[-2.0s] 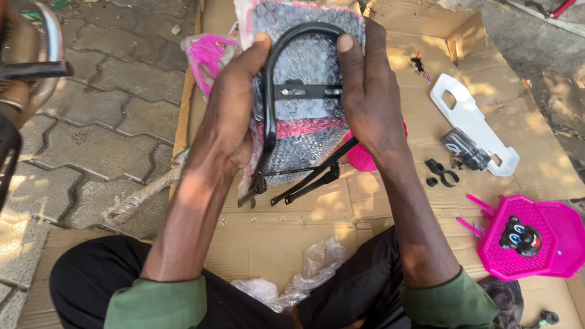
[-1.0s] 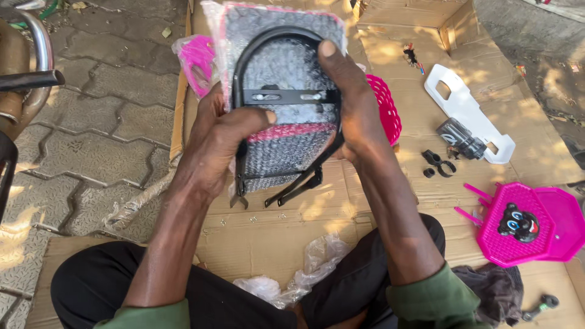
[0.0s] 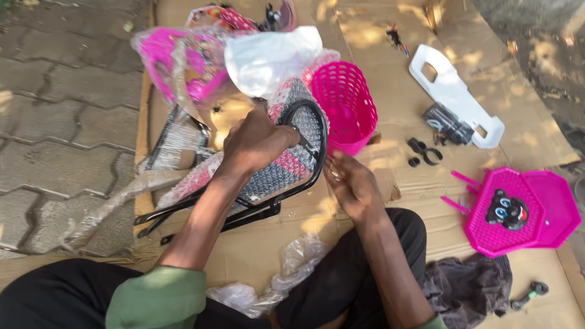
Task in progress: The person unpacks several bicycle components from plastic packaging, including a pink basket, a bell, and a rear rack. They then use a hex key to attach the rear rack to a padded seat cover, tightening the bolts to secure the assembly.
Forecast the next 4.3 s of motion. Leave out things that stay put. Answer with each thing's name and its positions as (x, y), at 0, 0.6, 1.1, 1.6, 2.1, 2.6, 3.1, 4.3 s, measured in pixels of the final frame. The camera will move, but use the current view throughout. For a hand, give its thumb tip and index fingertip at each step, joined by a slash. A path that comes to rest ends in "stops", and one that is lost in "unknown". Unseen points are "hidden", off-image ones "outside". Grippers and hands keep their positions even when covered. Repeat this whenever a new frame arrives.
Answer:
black rear rack with bubble-wrapped seat pad: (265, 169) (266, 170) (259, 165) (262, 169) (256, 163) (253, 164) (251, 165) (245, 164)
small silver nut: (335, 175) (330, 163) (324, 149) (316, 146) (307, 143) (294, 150) (293, 151) (286, 149)
left hand: (294, 139)/(269, 122) (274, 153)/(249, 117) (261, 149)/(244, 105) (266, 152)/(248, 110) (256, 145)/(239, 105) (259, 146)/(238, 94) (257, 146)/(237, 91) (246, 146)/(232, 105)
right hand: (339, 152)/(326, 147) (361, 160)/(356, 148) (315, 153)/(313, 144) (358, 127)/(356, 121) (306, 151)/(304, 137) (292, 161)/(294, 145) (292, 159)/(299, 149) (285, 156)/(294, 145)

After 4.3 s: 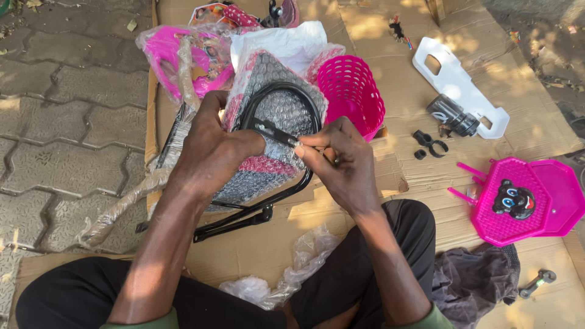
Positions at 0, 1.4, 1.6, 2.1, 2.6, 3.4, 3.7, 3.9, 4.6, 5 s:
black rear rack with bubble-wrapped seat pad: (259, 160) (257, 158) (256, 159) (252, 159) (255, 160) (249, 159) (252, 159) (255, 162) (250, 158) (188, 117)
small silver nut: (298, 144) (299, 139) hidden hidden hidden hidden hidden hidden hidden (228, 103)
small silver nut: hidden (350, 113) (294, 115) (267, 121) (272, 124) (263, 123) (268, 125) (254, 123) (195, 112) (150, 105)
left hand: (260, 142)/(244, 102) (253, 149)/(247, 95) (255, 152)/(250, 99) (256, 152)/(257, 112) (258, 153)/(254, 111) (255, 153)/(252, 105) (259, 154)/(251, 109) (260, 156)/(256, 115) (252, 158)/(250, 112) (158, 151)/(145, 82)
right hand: (298, 151)/(306, 140) (351, 126)/(346, 113) (297, 124)/(295, 107) (268, 135)/(270, 116) (266, 135)/(280, 127) (267, 149)/(277, 130) (267, 145)/(282, 136) (270, 132)/(281, 126) (265, 131)/(275, 129) (270, 139)/(278, 106)

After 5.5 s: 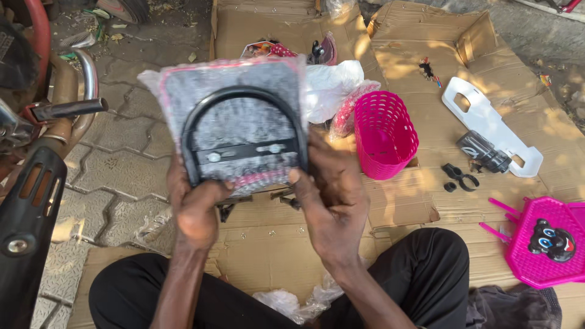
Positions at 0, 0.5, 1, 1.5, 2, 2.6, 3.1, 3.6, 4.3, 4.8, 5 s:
black rear rack with bubble-wrapped seat pad: (242, 137) (297, 127) (317, 131) (346, 201) (403, 243) (381, 238) (377, 238) (381, 237) (381, 239) (384, 238) (376, 237)
Y-shaped metal socket wrench: hidden hidden hidden hidden hidden hidden (512, 296) (493, 265) (489, 265) (496, 267) (481, 264)
brown-handled screwdriver: hidden hidden outside outside outside outside (453, 215) stops
small silver nut: (275, 148) (324, 124) (355, 173) (376, 206) hidden hidden hidden hidden hidden hidden hidden
small silver nut: (214, 157) (274, 124) (293, 123) (349, 180) (415, 238) hidden hidden hidden hidden hidden hidden
left hand: (218, 186)/(216, 137) (270, 152)/(267, 102) (289, 152)/(279, 107) (346, 204)/(337, 165) (410, 251)/(412, 205) (422, 238)/(410, 191) (420, 242)/(420, 193) (432, 250)/(458, 229) (438, 256)/(445, 239) (439, 247)/(455, 233) (436, 251)/(444, 237)
right hand: (295, 173)/(308, 152) (325, 127)/(335, 118) (349, 135)/(365, 131) (408, 233)/(415, 216) outside outside (543, 277)/(537, 277) (483, 268)/(509, 265) (483, 282)/(490, 273) (493, 264)/(504, 248) (484, 271)/(487, 291)

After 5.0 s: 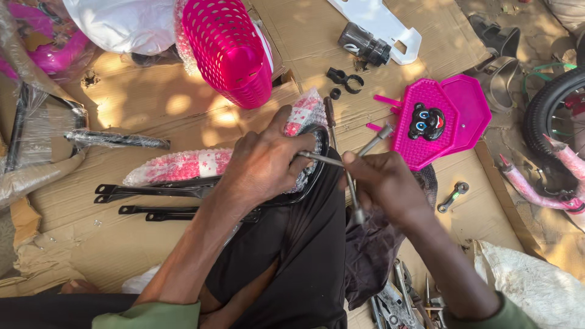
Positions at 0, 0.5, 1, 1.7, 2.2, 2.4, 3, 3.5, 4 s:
black rear rack with bubble-wrapped seat pad: (233, 172) (239, 172) (238, 168) (236, 169) (220, 122) (48, 22) outside (37, 14) (74, 29)
Y-shaped metal socket wrench: (350, 164) (348, 171) (349, 166) (351, 168) (341, 163) (307, 123) (168, 35) outside outside
small silver nut: hidden hidden hidden hidden hidden hidden outside (33, 40) (73, 36)
left hand: (302, 167)/(307, 149) (310, 170)/(314, 146) (310, 163)/(313, 144) (307, 172)/(319, 127) (248, 119)/(197, 41) (74, 52)/outside (54, 74)/outside (78, 50)/outside (109, 52)/(0, 10)
right hand: (351, 172)/(359, 189) (346, 168)/(350, 178) (347, 185)/(354, 157) (338, 166)/(325, 170) (324, 159)/(324, 148) (285, 118)/(286, 93) (144, 45)/outside outside outside

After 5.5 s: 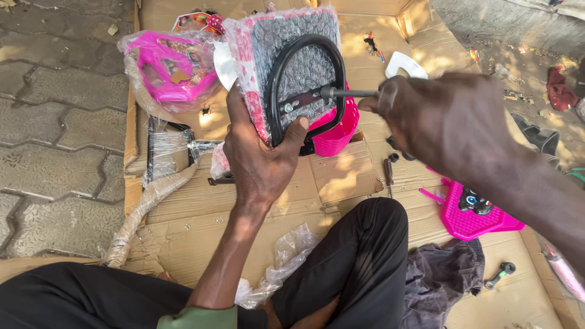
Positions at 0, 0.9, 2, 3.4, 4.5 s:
black rear rack with bubble-wrapped seat pad: (288, 91) (297, 97) (297, 99) (304, 95) (314, 133)
Y-shaped metal socket wrench: (382, 93) (392, 99) (387, 108) (401, 141) (419, 170)
small silver nut: (288, 108) (299, 117) (297, 118) (306, 110) hidden
left hand: (303, 119)/(248, 76) (312, 120)/(263, 83) (308, 123)/(255, 83) (315, 117)/(272, 77) (343, 147)/(296, 110)
right hand: (383, 107)/(393, 95) (391, 117)/(412, 98) (388, 123)/(378, 103) (373, 142)/(372, 129) (362, 158)/(372, 176)

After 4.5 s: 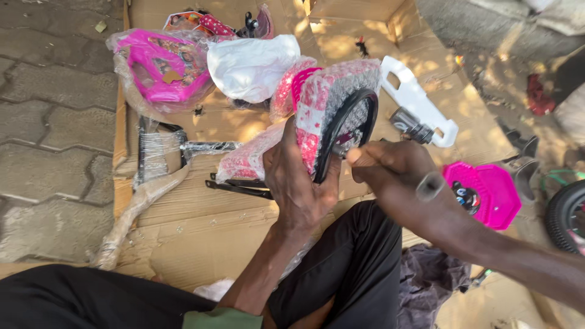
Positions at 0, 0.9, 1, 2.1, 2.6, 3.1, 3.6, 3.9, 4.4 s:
black rear rack with bubble-wrapped seat pad: (311, 137) (182, 70) (242, 113) (227, 132) (227, 136) (236, 134) (230, 134) (230, 133) (237, 134)
Y-shaped metal socket wrench: (411, 174) (274, 200) (263, 202) stops
left hand: (339, 151)/(293, 114) (78, 110)/(106, 76) (135, 142)/(158, 119) (196, 143)/(204, 137) (185, 137)/(205, 138) (242, 152)/(210, 132) (210, 135)/(208, 136) (236, 152)/(204, 135) (243, 154)/(216, 135)
right hand: (357, 161)/(366, 179) (288, 183)/(256, 166) (321, 162)/(276, 141) (252, 140)/(255, 111) (266, 129)/(256, 122) (258, 138)/(247, 131) (259, 145)/(257, 135) (255, 141)/(250, 124) (260, 142)/(259, 137)

